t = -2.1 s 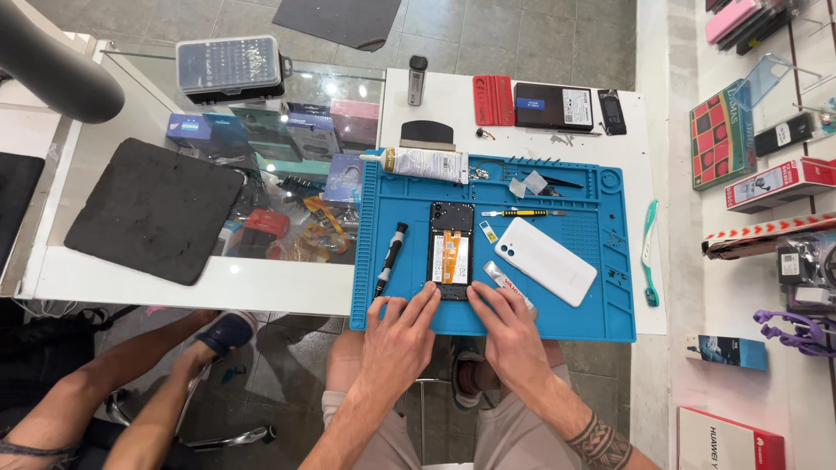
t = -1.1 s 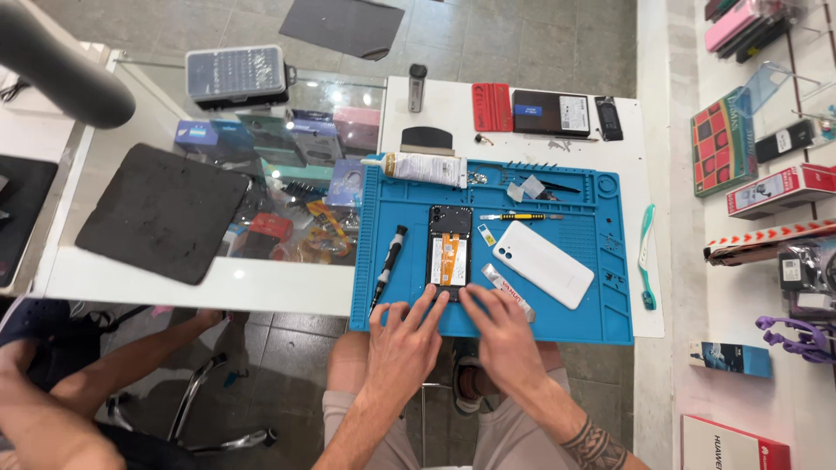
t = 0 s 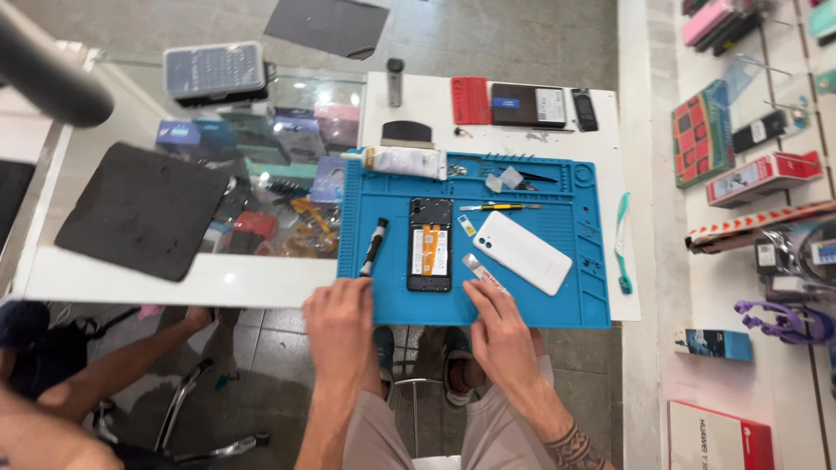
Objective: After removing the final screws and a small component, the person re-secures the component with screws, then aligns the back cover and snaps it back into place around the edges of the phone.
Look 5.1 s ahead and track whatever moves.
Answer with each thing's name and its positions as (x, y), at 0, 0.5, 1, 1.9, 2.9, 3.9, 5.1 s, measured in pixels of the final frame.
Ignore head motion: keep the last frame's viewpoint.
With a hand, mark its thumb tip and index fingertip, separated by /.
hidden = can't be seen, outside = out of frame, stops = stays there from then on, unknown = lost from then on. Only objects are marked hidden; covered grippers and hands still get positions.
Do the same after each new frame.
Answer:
black and white precision screwdriver: (372, 252) (485, 337) (506, 350) (459, 325) (471, 329) (499, 285) (469, 268)
left hand: (371, 292)/(368, 280) (442, 347)/(443, 341) (382, 292)/(377, 288) (395, 301)/(397, 303) (406, 304)/(409, 307) (398, 304)/(409, 288) (460, 277)/(462, 264)
right hand: (480, 315)/(467, 283) (445, 340)/(428, 332) (461, 331)/(445, 322) (415, 308)/(414, 306) (421, 310)/(420, 308) (457, 280)/(458, 297) (452, 300)/(460, 249)

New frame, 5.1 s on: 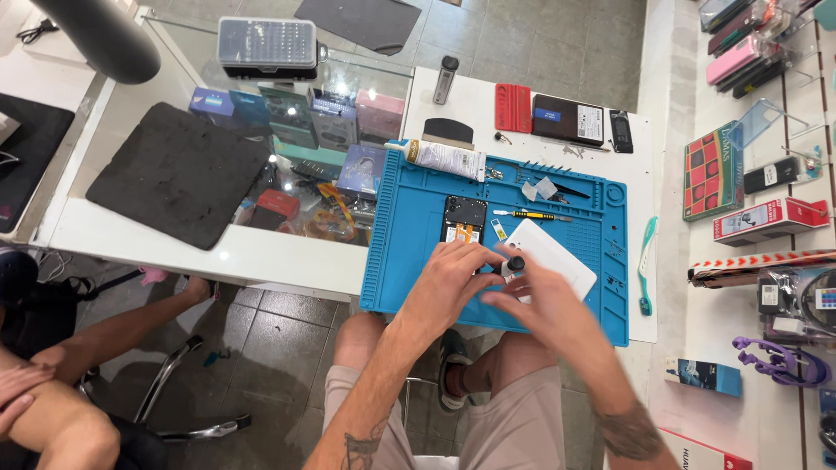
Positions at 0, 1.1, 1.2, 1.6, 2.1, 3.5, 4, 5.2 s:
black and white precision screwdriver: (507, 269) (502, 283) (499, 284) (497, 282) (497, 281) (498, 330) stops
left hand: (499, 276)/(503, 264) (461, 290)/(460, 272) (458, 290)/(460, 273) (436, 290)/(462, 267) (403, 273)/(410, 268) (435, 279)/(428, 280) (442, 289)/(443, 295) (442, 294)/(442, 298)
right hand: (485, 299)/(496, 249) (502, 284)/(514, 280) (502, 269)/(525, 282) (500, 268)/(527, 281) (502, 273)/(525, 280) (462, 299)/(467, 285) (453, 305)/(461, 304) (454, 305)/(461, 308)

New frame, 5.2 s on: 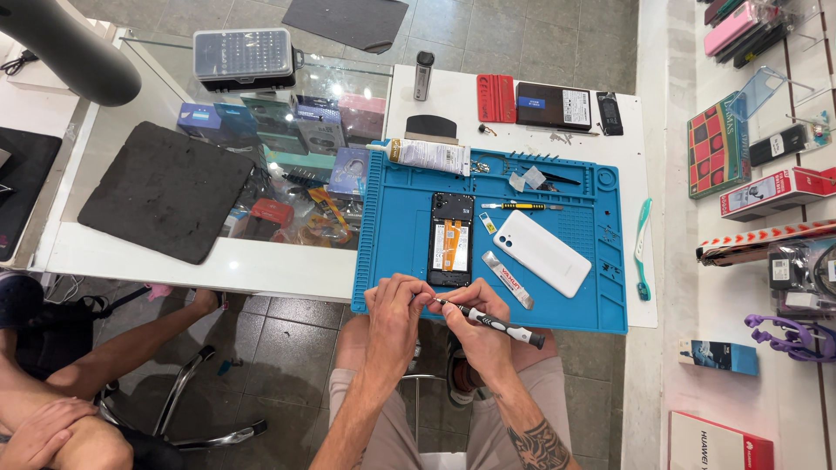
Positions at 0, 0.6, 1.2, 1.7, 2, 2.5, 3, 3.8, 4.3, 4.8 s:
black and white precision screwdriver: (494, 322) (499, 321) (503, 278) (504, 273) (505, 260) (504, 261) (511, 260) (514, 294) (509, 295) (517, 291)
left hand: (430, 294)/(431, 297) (418, 299)/(416, 272) (410, 291)/(424, 275) (414, 282)/(432, 271) (430, 290)/(449, 278) (444, 293)/(452, 282) (451, 294)/(453, 283) (448, 291)/(444, 289) (448, 293)/(443, 292) (447, 295)/(437, 274)
right hand: (444, 304)/(451, 306) (448, 301)/(454, 304) (462, 283)/(465, 279) (462, 283)/(465, 280) (463, 273)/(467, 275) (462, 276)/(466, 278) (466, 277)/(471, 282) (459, 291)/(458, 286) (455, 293)/(457, 290) (461, 281)/(463, 282)

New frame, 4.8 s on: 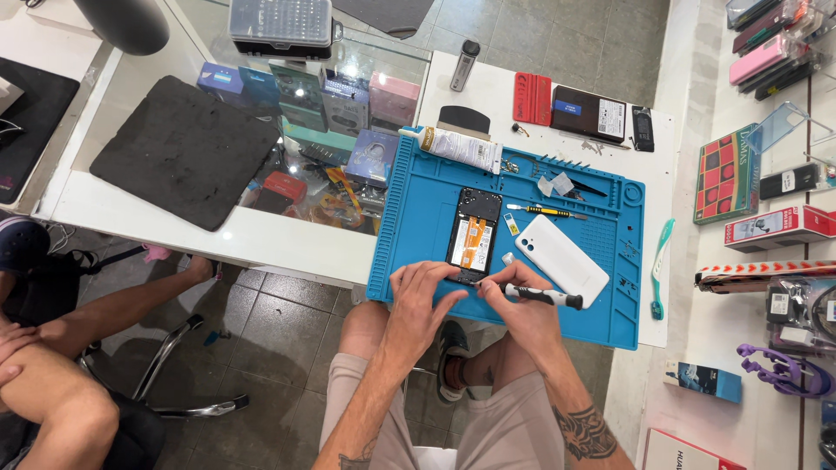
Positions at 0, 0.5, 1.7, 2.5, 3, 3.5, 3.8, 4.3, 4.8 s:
black and white precision screwdriver: (537, 296) (522, 273) (494, 277) (489, 279) (486, 280) (487, 280) (498, 288) (518, 302) (541, 318)
left hand: (465, 293)/(458, 270) (450, 288)/(460, 270) (454, 280)/(465, 262) (452, 291)/(464, 264) (416, 265)/(430, 253) (430, 280)/(425, 277) (433, 277)/(427, 274) (416, 270)/(418, 273) (437, 299)/(424, 284)
right hand: (481, 280)/(482, 281) (481, 275)/(487, 279) (494, 277)/(511, 270) (495, 273)/(518, 275) (494, 273)/(514, 278) (497, 270)/(521, 281) (488, 276)/(511, 281) (490, 267)/(508, 270) (524, 323)/(512, 295)

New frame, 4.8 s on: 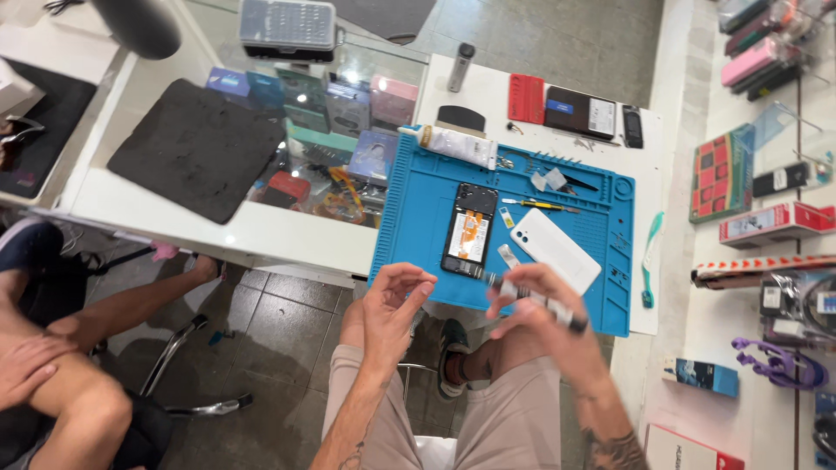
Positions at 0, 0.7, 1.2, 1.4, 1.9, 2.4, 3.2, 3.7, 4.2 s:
black and white precision screwdriver: (530, 299) (518, 339) (523, 337) (525, 334) (523, 280) (501, 257) (486, 262) stops
left hand: (434, 285)/(421, 270) (445, 308)/(429, 287) (448, 310)/(439, 297) (449, 311)/(441, 299) (425, 288)/(429, 267) (425, 290)/(432, 269) (433, 274)/(445, 258) (432, 261)/(447, 249) (428, 265)/(443, 252)
right hand: (514, 303)/(504, 279) (476, 320)/(488, 323) (478, 318)/(489, 324) (479, 315)/(490, 323) (484, 266)/(492, 278) (469, 259)/(475, 268) stops

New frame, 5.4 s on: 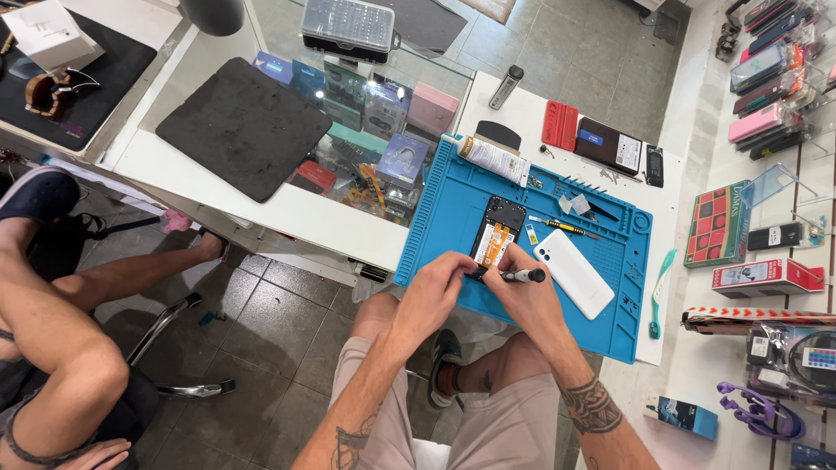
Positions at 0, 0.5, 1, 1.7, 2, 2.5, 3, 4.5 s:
black and white precision screwdriver: (517, 275) (513, 269) (502, 265) hidden hidden hidden (519, 268) (570, 387)
left hand: (455, 271)/(476, 268) (520, 279)/(525, 259) (490, 264)/(496, 260) (450, 261)/(466, 257) (455, 268)/(457, 260) (456, 248)/(458, 253) (453, 264)/(454, 262) (498, 344)/(493, 329)
right hand: (494, 272)/(500, 281) (490, 281)/(501, 274) (513, 261)/(531, 269) (504, 267)/(524, 277) (502, 272)/(513, 265) (506, 264)/(526, 275) (509, 273)/(521, 264) (512, 355)/(527, 362)

